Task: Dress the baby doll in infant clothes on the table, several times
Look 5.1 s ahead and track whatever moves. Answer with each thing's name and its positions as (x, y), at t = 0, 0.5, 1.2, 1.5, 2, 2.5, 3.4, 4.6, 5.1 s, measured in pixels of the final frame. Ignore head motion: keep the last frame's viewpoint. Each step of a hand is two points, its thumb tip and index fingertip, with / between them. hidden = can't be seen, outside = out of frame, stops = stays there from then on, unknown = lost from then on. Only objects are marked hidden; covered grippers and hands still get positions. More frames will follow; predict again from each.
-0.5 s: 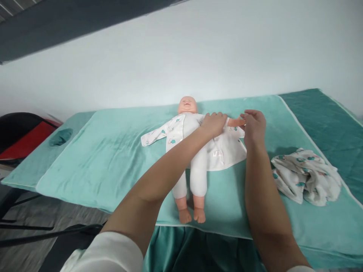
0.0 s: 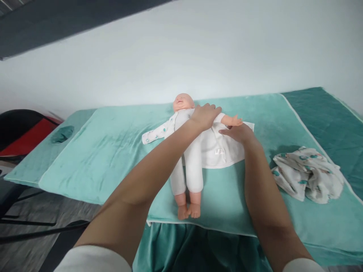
white patterned baby shirt: (210, 145) (207, 139) (199, 134) (188, 132) (187, 132) (186, 134) (184, 135) (189, 136) (188, 136)
left hand: (208, 120)/(217, 117) (205, 122)/(211, 118) (209, 118)/(211, 117) (184, 113)/(184, 113) (187, 116)/(182, 120) (171, 133)/(171, 129) (171, 165)/(172, 159) (145, 140)/(142, 131) (139, 143)/(136, 133)
right hand: (222, 130)/(229, 130) (245, 111)/(246, 116) (212, 132)/(205, 121) (207, 138)/(199, 130) (204, 149)/(191, 142) (205, 155)/(205, 141) (212, 156)/(215, 149) (246, 124)/(247, 119) (248, 126)/(248, 121)

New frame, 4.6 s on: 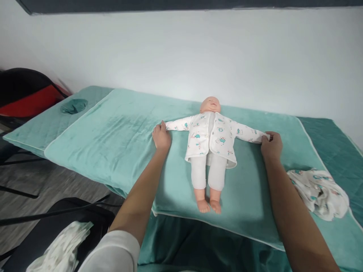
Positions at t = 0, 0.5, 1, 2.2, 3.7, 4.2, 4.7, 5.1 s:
baby doll: (209, 148) (209, 148) (209, 148) (209, 148) (210, 149) (214, 141) stops
white patterned baby shirt: (211, 136) (211, 136) (211, 136) (207, 133) (211, 135) (216, 128) stops
left hand: (165, 131)/(163, 121) (158, 132)/(156, 122) (162, 133)/(163, 122) (161, 133)/(163, 125) (191, 135)/(193, 136) (202, 127)/(202, 121) (199, 123)/(200, 121) (185, 126)/(179, 122)
right hand: (264, 137)/(265, 133) (266, 139)/(266, 135) (230, 119)/(230, 121) (206, 151)/(203, 130) (234, 139)/(228, 141) (231, 129)/(223, 130) (237, 127)/(233, 124) (256, 130)/(250, 127)

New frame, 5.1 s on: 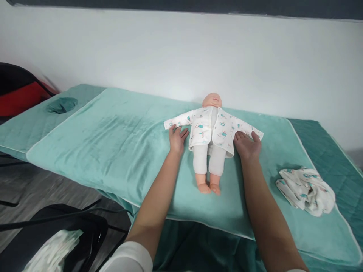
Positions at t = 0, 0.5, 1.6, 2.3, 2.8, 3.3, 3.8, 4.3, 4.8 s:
white patterned baby pants: (306, 190) (306, 190) (306, 185) (262, 166) (248, 178) (248, 178) (253, 181) (252, 183) (254, 192)
left hand: (182, 127)/(176, 123) (183, 129)/(178, 122) (193, 148)/(191, 139) (192, 149)/(193, 142) (193, 156)/(196, 153) (188, 153)/(189, 139) (187, 152)/(189, 143) (184, 152)/(187, 148) (219, 174)/(224, 166)
right hand: (251, 131)/(245, 128) (229, 137)/(232, 132) (287, 190)/(301, 181) (272, 170)/(273, 168) (219, 168)/(217, 154) (220, 161)/(226, 147) (244, 169)/(245, 154) (245, 175)/(254, 165) (257, 174)/(261, 170)

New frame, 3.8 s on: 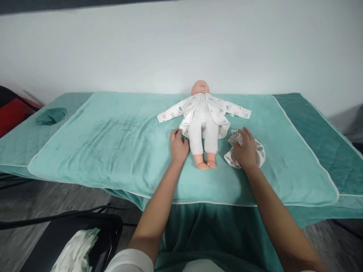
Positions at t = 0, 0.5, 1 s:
left hand: (183, 139)/(183, 130) (180, 139)/(182, 135) (213, 149)/(216, 142)
right hand: (237, 144)/(236, 131) (237, 148)/(244, 139) (245, 142)/(249, 139)

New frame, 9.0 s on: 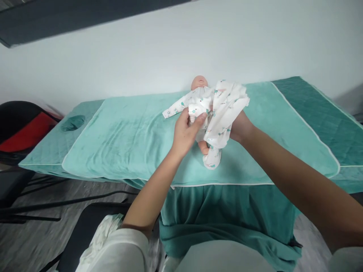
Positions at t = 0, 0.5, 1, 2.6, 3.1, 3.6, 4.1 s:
white patterned baby pants: (218, 117) (205, 111) (213, 122) (203, 122) (205, 122) (208, 129) (207, 141)
left hand: (203, 112)/(200, 111) (198, 76)/(196, 78) (214, 113)/(210, 104) unknown

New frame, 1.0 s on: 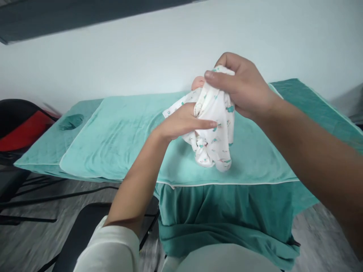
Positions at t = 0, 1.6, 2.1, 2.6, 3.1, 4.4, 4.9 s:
white patterned baby pants: (215, 121) (206, 121) (207, 122) (210, 128) (208, 140) (214, 153) (207, 139)

